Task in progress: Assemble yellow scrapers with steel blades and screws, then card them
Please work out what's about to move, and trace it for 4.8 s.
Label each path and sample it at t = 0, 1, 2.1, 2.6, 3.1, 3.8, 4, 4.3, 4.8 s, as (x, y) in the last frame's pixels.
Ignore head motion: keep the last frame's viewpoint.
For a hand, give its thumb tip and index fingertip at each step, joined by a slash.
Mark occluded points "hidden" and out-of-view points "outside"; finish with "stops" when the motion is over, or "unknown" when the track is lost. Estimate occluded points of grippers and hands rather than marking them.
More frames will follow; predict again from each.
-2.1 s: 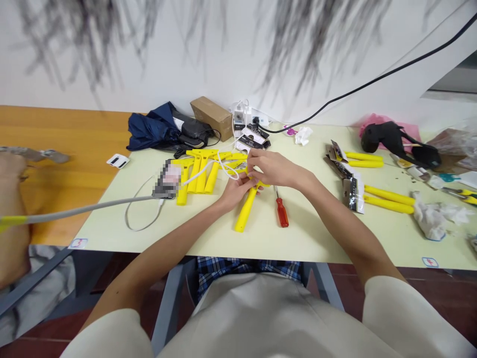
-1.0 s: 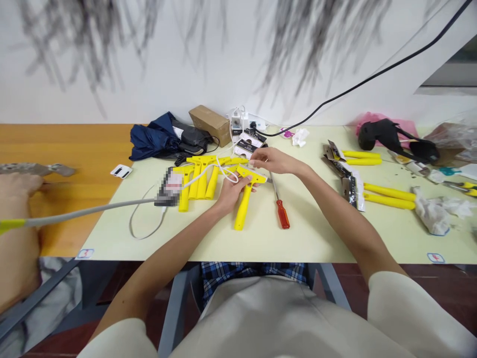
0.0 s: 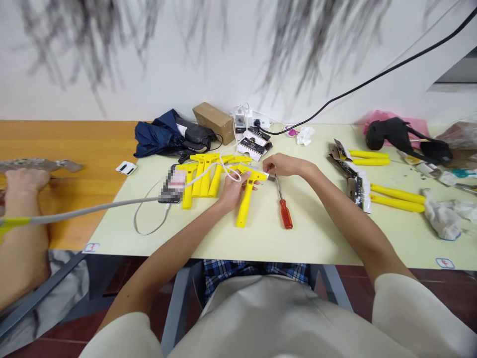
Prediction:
yellow scraper handle: (247, 195) (233, 212) (232, 212) (252, 202) stops
red-handled screwdriver: (283, 204) (283, 204) (283, 204) (283, 204) (283, 204) (287, 216) (287, 207) (284, 199) (284, 193)
steel scraper blade: (261, 174) (231, 184) (254, 173) stops
left hand: (255, 172)/(250, 175) (230, 187)/(231, 186) (188, 191)/(188, 177) (194, 188)/(194, 175) (167, 183)/(161, 190) (198, 215)/(201, 206) (184, 215)/(186, 203) (172, 216)/(171, 201) (177, 213)/(171, 199)
right hand: (271, 173)/(268, 175) (232, 162)/(226, 163) (221, 254)/(218, 235) (248, 236)/(240, 222) (251, 242)/(248, 223) (270, 191)/(266, 189) (275, 185)/(272, 183) (270, 180)/(269, 176) (265, 183)/(261, 174)

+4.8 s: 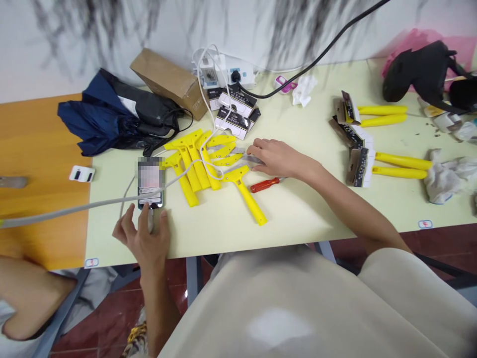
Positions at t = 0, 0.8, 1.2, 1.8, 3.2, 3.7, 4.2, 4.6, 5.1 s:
yellow scraper handle: (247, 194) (247, 194) (246, 197) (262, 170) (231, 222) (245, 206) (250, 188) (248, 186) (246, 186)
steel scraper blade: (235, 168) (235, 168) (241, 159) (251, 144) (224, 194) (243, 176) (242, 157) (240, 156) (237, 156)
yellow clamp plate: hidden hidden hidden hidden (220, 154) (226, 155) (242, 161) (239, 161) (237, 161)
left hand: (166, 216)/(153, 204) (209, 212)/(206, 202) (207, 211)/(205, 201) (210, 212)/(209, 202) (218, 206)/(217, 204) (237, 184)/(236, 183) (243, 162)/(242, 162) (239, 163)/(238, 160) (237, 163)/(235, 158)
right hand: (255, 167)/(250, 156) (249, 165)/(241, 161) (236, 178)/(237, 172) (258, 153)/(252, 152) (230, 162)/(229, 163) (244, 145)/(242, 153) (256, 160)/(255, 168) (258, 158)/(254, 166) (253, 163)/(250, 167)

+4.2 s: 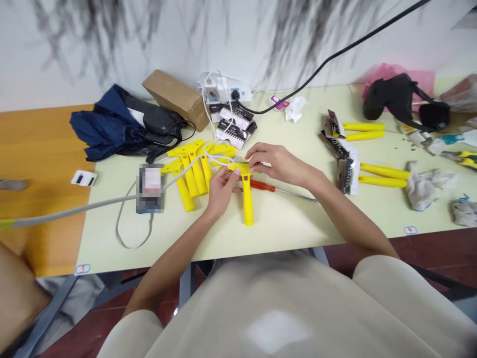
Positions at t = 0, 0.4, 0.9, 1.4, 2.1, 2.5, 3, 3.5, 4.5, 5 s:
yellow scraper handle: (247, 192) (244, 190) (243, 191) (243, 192) (242, 192) (241, 192) (241, 193) (239, 194) (235, 194) (238, 199)
left hand: (241, 169)/(239, 169) (237, 169)/(236, 167) (235, 169)/(234, 165) (235, 170)/(234, 168) (234, 171)/(231, 173) (239, 174)/(232, 174) (238, 173)/(231, 174) (237, 173)/(231, 172) (238, 172)/(237, 167) (244, 197)/(241, 179)
right hand: (253, 167)/(251, 173) (255, 165)/(251, 172) (250, 170)/(247, 173) (247, 173)/(249, 173) (249, 172)/(249, 172) (245, 173)/(247, 173) (246, 174)/(249, 172) (244, 175)/(246, 175) (244, 179)/(241, 174) (243, 184)/(244, 176)

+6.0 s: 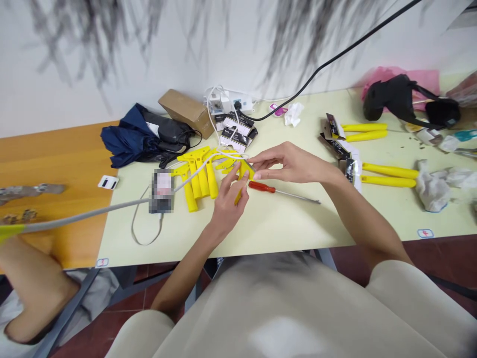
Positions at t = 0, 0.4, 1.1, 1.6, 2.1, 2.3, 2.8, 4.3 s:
yellow scraper handle: (241, 181) (243, 194) (236, 192) (236, 194) (203, 173) (205, 175) (213, 180) (228, 187)
steel scraper blade: hidden (255, 168) (248, 169) (246, 171) (205, 145) (207, 147) (221, 151) hidden
yellow clamp plate: (247, 169) (255, 174) (249, 175) (247, 178) (205, 152) (207, 153) (220, 158) (237, 165)
left hand: (245, 188)/(250, 175) (251, 189)/(245, 181) (242, 188)/(242, 178) (242, 188)/(241, 178) (202, 165)/(199, 157) (204, 165)/(202, 157) (215, 171)/(211, 163) (233, 180)/(226, 174)
right hand: (256, 181)/(242, 170) (254, 166)/(248, 169) (248, 166)/(245, 171) (248, 167)/(241, 173) (239, 174)/(238, 172) (244, 171)/(242, 176) (244, 166)/(244, 165) (230, 166)/(232, 168)

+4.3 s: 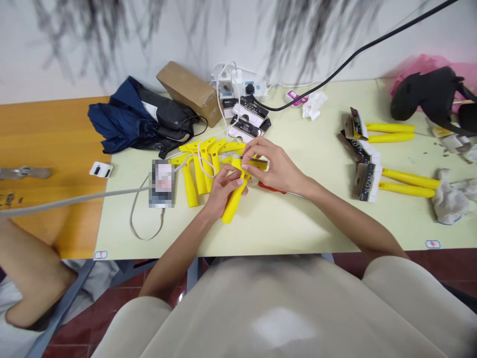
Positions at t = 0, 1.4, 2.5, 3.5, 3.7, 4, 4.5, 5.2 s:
yellow clamp plate: (250, 164) (251, 166) (250, 169) (239, 160) (242, 162) (240, 161) (237, 162) (240, 164)
left hand: (245, 181)/(235, 172) (246, 184)/(237, 173) (248, 185)/(241, 174) (237, 174)/(230, 166) (240, 175)/(231, 168) (238, 174)/(230, 167) (240, 174)/(231, 166) (243, 176)/(235, 169)
right hand: (244, 166)/(245, 168) (248, 170)/(247, 172) (250, 169)/(249, 169) (264, 174)/(261, 177) (261, 171)/(261, 175) (267, 160)/(265, 162) (254, 166)/(254, 167) (251, 170)/(253, 160)

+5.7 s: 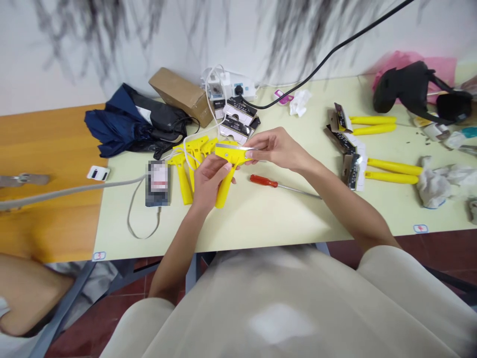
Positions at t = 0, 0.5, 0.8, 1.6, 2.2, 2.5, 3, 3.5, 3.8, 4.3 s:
yellow scraper handle: (227, 177) (234, 151) (241, 145) (250, 140) (244, 157) (243, 167) (229, 168) (241, 179) (239, 176) (229, 171)
red-handled screwdriver: (277, 185) (277, 185) (277, 185) (277, 185) (277, 185) (277, 185) (275, 182) (292, 102) (280, 138) (268, 170)
steel scraper blade: (235, 147) (242, 127) (243, 118) (254, 100) (225, 118) (234, 124) (230, 135) (247, 149) (242, 145) hidden
yellow clamp plate: (233, 154) (240, 137) (242, 129) (253, 114) (230, 127) (234, 133) (229, 141) (246, 155) (242, 151) (223, 146)
left hand: (232, 164)/(227, 160) (239, 148)/(216, 131) (252, 155)/(239, 135) (263, 143)/(244, 109) (242, 148)/(225, 130) (242, 149)/(225, 133) (231, 155)/(222, 146) (246, 166)/(239, 155) (243, 164)/(235, 153) (234, 159)/(223, 147)
right hand: (243, 161)/(243, 153) (255, 142)/(251, 135) (264, 135)/(257, 126) (277, 124)/(269, 115) (251, 161)/(229, 140) (270, 139)/(264, 138) (258, 181)/(266, 182) (307, 70)/(290, 68) (263, 128)/(261, 124) (249, 175)/(250, 161)

